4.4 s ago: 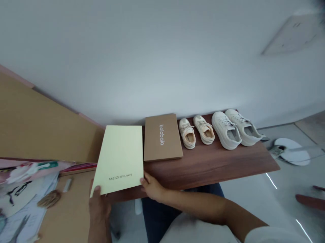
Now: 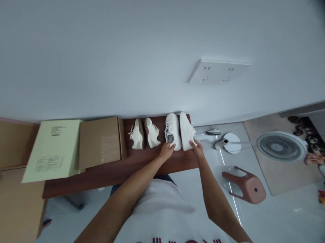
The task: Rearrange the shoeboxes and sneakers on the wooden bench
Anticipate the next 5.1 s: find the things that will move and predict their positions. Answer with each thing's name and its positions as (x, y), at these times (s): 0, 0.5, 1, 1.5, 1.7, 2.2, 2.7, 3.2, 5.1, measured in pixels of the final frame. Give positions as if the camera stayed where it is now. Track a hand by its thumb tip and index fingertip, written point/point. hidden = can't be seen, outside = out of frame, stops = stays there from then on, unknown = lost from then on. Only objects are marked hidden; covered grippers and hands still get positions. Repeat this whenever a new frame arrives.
pale green shoebox: (54, 150) (54, 150) (54, 150) (54, 150) (54, 150) (54, 150) (66, 149) (57, 152) (58, 153)
brown cardboard shoebox: (102, 141) (102, 141) (102, 141) (103, 141) (108, 140) (110, 139) stops
large white sneaker: (173, 132) (168, 135) (170, 133) (169, 138) stops
left hand: (176, 144)/(175, 145) (162, 152)/(160, 148) (147, 143)/(138, 131) (97, 156)/(86, 151) (103, 157)/(96, 149) (53, 165)/(42, 160) (49, 171)/(54, 167) unknown
right hand: (190, 141)/(191, 144) (183, 144)/(188, 139) (167, 144)/(180, 138) (114, 161)/(121, 145) (115, 162)/(126, 147) (104, 164)/(108, 152) (73, 170)/(83, 162) (69, 174)/(78, 166) (68, 162)/(83, 154)

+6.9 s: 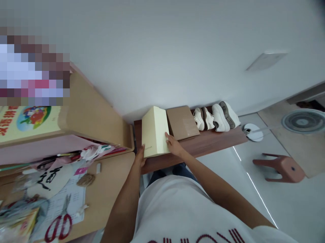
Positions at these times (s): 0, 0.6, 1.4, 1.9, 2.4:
right hand: (165, 140)/(164, 133) (159, 145)/(160, 138) (166, 143)/(167, 136) (193, 127)/(193, 124) (194, 125)/(194, 121)

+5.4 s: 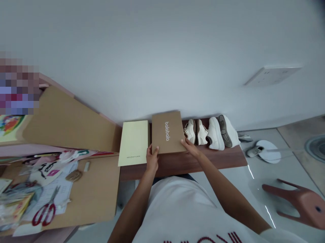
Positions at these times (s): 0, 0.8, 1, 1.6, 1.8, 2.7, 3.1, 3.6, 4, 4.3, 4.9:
left hand: (157, 147)/(153, 144) (157, 149)/(153, 147) (157, 149)/(153, 146) (167, 150)/(159, 144) (189, 149)/(184, 139) (190, 143)/(189, 138) (190, 141)/(190, 135) (189, 141)/(189, 141) (192, 144)/(191, 137) (195, 148)/(193, 139) (205, 154)/(205, 148)
right hand: (182, 141)/(181, 136) (177, 144)/(177, 141) (176, 144)/(176, 141) (185, 145)/(185, 142) (201, 143)/(201, 140) (203, 142)/(201, 138) (201, 143)/(199, 140) (199, 142)/(197, 141) (198, 143)/(197, 139) (200, 144)/(198, 141) (226, 144)/(224, 140)

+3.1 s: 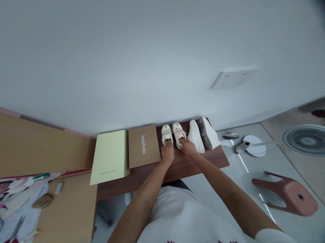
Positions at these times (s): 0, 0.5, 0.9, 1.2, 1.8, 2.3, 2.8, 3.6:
left hand: (170, 148)/(170, 141) (169, 148)/(170, 147) (172, 151)/(171, 144) (174, 155)/(172, 146) (185, 160)/(185, 153) (197, 153)/(194, 149) (201, 148)/(200, 144) (203, 145)/(203, 144)
right hand: (181, 148)/(180, 146) (180, 148)/(179, 146) (179, 149)/(178, 145) (180, 150)/(179, 146) (205, 148)/(204, 144) (215, 147)/(215, 143) (212, 144)/(213, 142) (209, 144)/(209, 143)

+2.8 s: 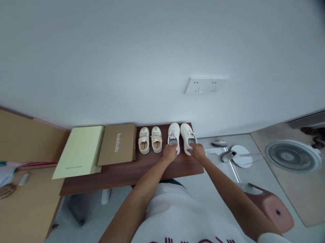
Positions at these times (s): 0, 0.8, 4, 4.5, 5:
large white sneaker: (174, 138) (175, 136) (166, 142) stops
large white sneaker: (188, 138) (188, 135) (178, 141) stops
left hand: (177, 153)/(177, 149) (179, 150)/(180, 149) (80, 182)/(74, 169) unknown

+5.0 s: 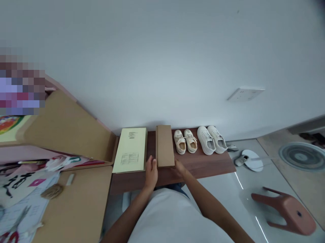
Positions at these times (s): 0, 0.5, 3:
large white sneaker: (217, 139) (217, 139) (223, 135)
left hand: (154, 161)/(152, 157) (168, 169)/(164, 155) (215, 150)/(213, 150)
right hand: (172, 155)/(168, 157) (175, 154)/(175, 149) (221, 147)/(221, 148)

